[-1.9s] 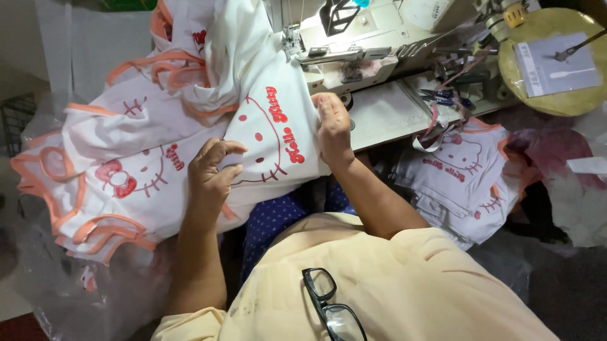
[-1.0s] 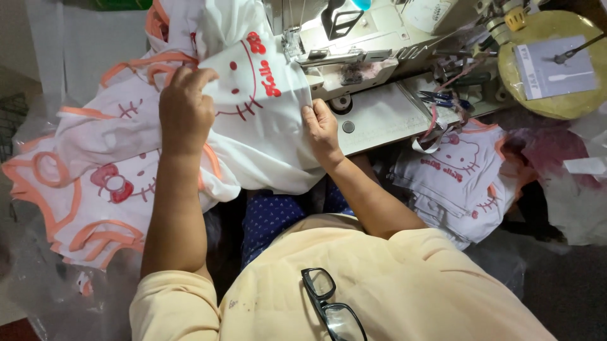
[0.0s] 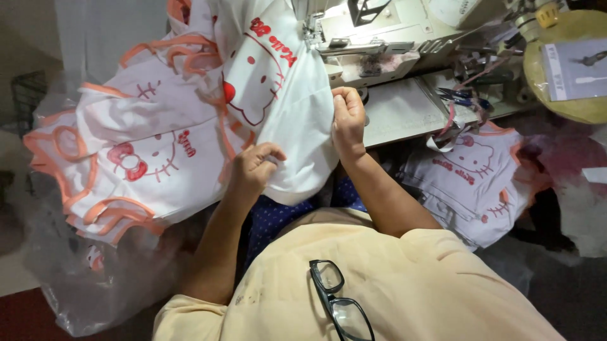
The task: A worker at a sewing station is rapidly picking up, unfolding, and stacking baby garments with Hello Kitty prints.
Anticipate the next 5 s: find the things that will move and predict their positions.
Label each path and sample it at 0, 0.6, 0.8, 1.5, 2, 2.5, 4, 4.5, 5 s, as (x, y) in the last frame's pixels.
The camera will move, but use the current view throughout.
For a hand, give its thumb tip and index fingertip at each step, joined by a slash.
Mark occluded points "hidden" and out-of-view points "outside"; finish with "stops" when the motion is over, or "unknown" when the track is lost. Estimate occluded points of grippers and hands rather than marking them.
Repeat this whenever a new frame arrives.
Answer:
white Hello Kitty baby top with orange trim: (280, 99) (276, 86) (276, 75) (272, 54) (247, 39) (238, 38) stops
white Hello Kitty baby top with orange trim: (138, 104) (138, 104) (138, 104) (138, 104) (138, 104) (142, 107) (152, 149) (151, 149) (140, 146)
left hand: (271, 169)/(284, 160) (264, 145)/(281, 127) (257, 124)/(274, 104) (235, 57)/(241, 31) (313, 82)/(318, 64) (135, 120)/(121, 85) (202, 200)/(204, 194) (218, 166)/(214, 164) (170, 158)/(167, 154)
right hand: (338, 99)/(332, 97) (327, 89)/(322, 100) (327, 85)/(322, 96) (322, 84)/(325, 100) (320, 80)/(327, 102) (227, 111)/(219, 109) (247, 136)/(236, 136) (231, 143)/(221, 143) (188, 171)/(171, 147)

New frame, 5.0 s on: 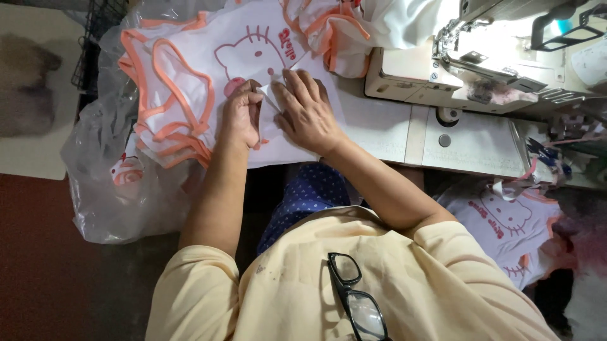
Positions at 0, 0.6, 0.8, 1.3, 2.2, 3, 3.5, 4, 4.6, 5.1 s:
white Hello Kitty baby top with orange trim: (242, 76) (287, 102) (373, 256) (365, 129) (376, 127) (379, 118) (381, 116) (380, 116) (375, 120) (361, 110)
left hand: (260, 99)/(258, 94) (216, 138)/(223, 136) (260, 246)/(264, 240) (431, 73)/(459, 51) (432, 95)/(469, 59) (418, 73)/(462, 56) (414, 71)/(460, 54) (416, 69)/(463, 55) (414, 59)/(452, 58) (428, 98)/(442, 58)
right hand: (276, 118)/(274, 88) (396, 92)/(400, 99) (527, 225)/(516, 233) (436, 69)/(432, 65) (441, 100)/(446, 99) (459, 92)/(442, 90) (453, 89)/(455, 84) (440, 89)/(450, 82) (437, 83)/(424, 90) (427, 100)/(412, 107)

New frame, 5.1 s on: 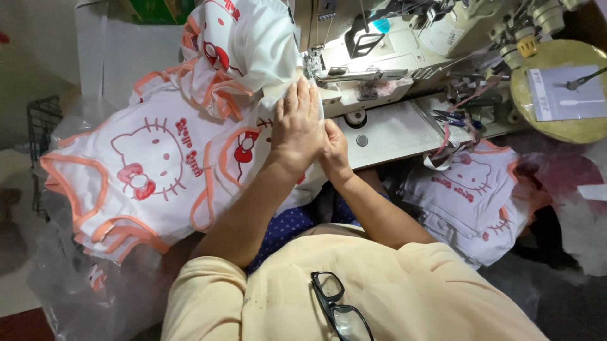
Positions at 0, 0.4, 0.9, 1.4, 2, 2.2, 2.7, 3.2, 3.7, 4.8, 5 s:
white Hello Kitty baby top with orange trim: (245, 40) (245, 40) (245, 40) (245, 40) (245, 40) (245, 40) (245, 40) hidden hidden (161, 52) (70, 55)
white Hello Kitty baby top with orange trim: (270, 152) (276, 146) (277, 128) (268, 99) (272, 107) (272, 107) (275, 106) (272, 90) (264, 70) (215, 55) (157, 58)
left hand: (320, 122)/(313, 88) (303, 126)/(298, 96) (239, 133)/(251, 123) (271, 124)/(279, 119) (295, 180)/(301, 166) (281, 171)/(289, 165) (275, 150)/(290, 136) (258, 114)/(272, 94) (323, 123)/(327, 98) (156, 52)/(133, 28) (124, 74)/(87, 57)
right hand: (323, 122)/(315, 132) (325, 110)/(320, 120) (323, 111)/(320, 120) (324, 110)/(320, 119) (324, 115)/(320, 125) (324, 114)/(321, 125) (326, 112)/(323, 122) (325, 110)/(322, 119) (324, 105)/(321, 117) (305, 139)/(306, 141) (302, 140)/(304, 142)

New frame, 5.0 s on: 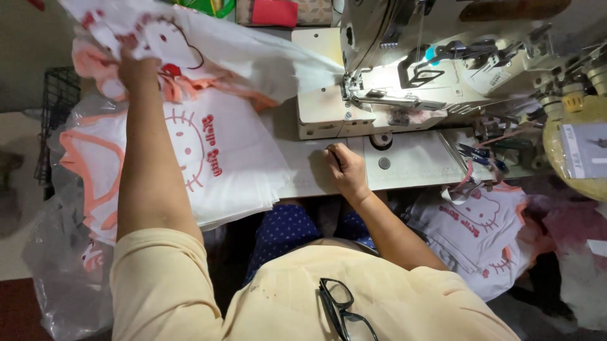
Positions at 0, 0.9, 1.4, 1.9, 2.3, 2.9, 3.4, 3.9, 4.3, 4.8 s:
white Hello Kitty baby top with orange trim: (185, 153) (185, 153) (160, 171) (192, 209) (298, 211) (315, 184) (317, 178) (308, 172) (314, 165) (315, 153)
left hand: (153, 58)/(119, 36) (204, 127)/(200, 115) (241, 197)/(238, 199) (161, 242)/(168, 236) (232, 157)/(236, 154) (328, 115)/(348, 114) (341, 99)/(353, 108) (356, 132)/(352, 100) (361, 123)/(351, 99) (337, 105)/(335, 76)
right hand: (325, 154)/(326, 155) (317, 160)/(316, 159) (263, 178)/(249, 170) (309, 163)/(309, 160) (357, 131)/(356, 125) (354, 134)/(361, 127) (355, 124)/(348, 135) (356, 132)/(345, 143) (359, 123)/(351, 134) (354, 126)/(357, 143)

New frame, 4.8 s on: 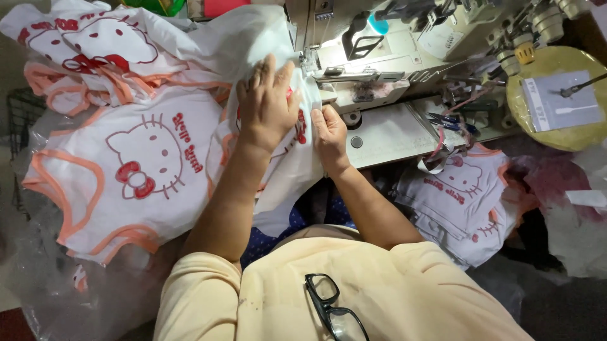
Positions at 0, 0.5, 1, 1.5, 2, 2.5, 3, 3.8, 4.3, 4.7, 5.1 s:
white Hello Kitty baby top with orange trim: (277, 142) (274, 119) (276, 116) (277, 106) (276, 91) (269, 78) (242, 70) (221, 64) stops
white Hello Kitty baby top with orange trim: (150, 159) (150, 159) (150, 159) (150, 159) (150, 159) (150, 159) (150, 159) (153, 160) (183, 155) (267, 195) (273, 164)
left hand: (296, 91)/(289, 61) (269, 64)/(260, 35) (274, 173)/(285, 165) (280, 149)/(288, 132) (263, 102)/(270, 87) (317, 124)/(319, 101) (289, 106)/(297, 96) (224, 198)/(224, 196) (127, 218)/(125, 220) (182, 178)/(185, 168) (301, 101)/(306, 77)
right hand: (316, 110)/(322, 127) (316, 112)/(322, 127) (318, 110)/(315, 121) (321, 109)/(317, 121) (319, 110)/(319, 122) (319, 108)/(316, 122) (322, 108)/(323, 124) (248, 161)/(242, 157) (249, 136)/(246, 126) (323, 123)/(320, 118) (314, 109)/(321, 96)

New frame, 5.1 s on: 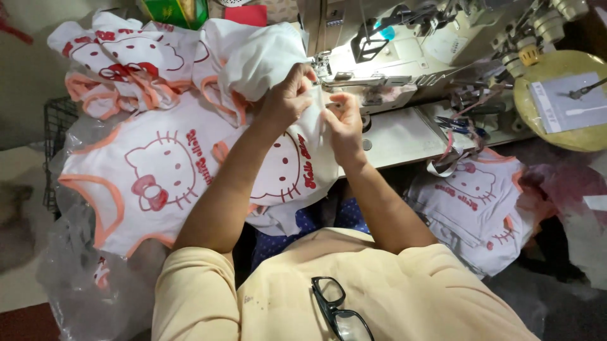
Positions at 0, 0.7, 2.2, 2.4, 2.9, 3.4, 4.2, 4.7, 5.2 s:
white Hello Kitty baby top with orange trim: (283, 163) (291, 163) (292, 113) (297, 120) (291, 121) (289, 109) (282, 92) (278, 78) (263, 73)
left hand: (310, 103)/(315, 81) (316, 89)/(317, 94) (292, 152)/(304, 119) (285, 179)/(301, 168) (283, 183)/(299, 170) (282, 151)/(295, 135) (258, 82)/(269, 68) (326, 119)/(331, 97) (304, 126)/(314, 117)
right hand: (322, 110)/(329, 99) (327, 115)/(325, 127) (335, 127)/(335, 118) (339, 133)/(346, 123) (334, 128)/(329, 134) (331, 111)/(327, 122) (327, 112)/(328, 124) (329, 107)/(334, 124) (340, 111)/(335, 120)

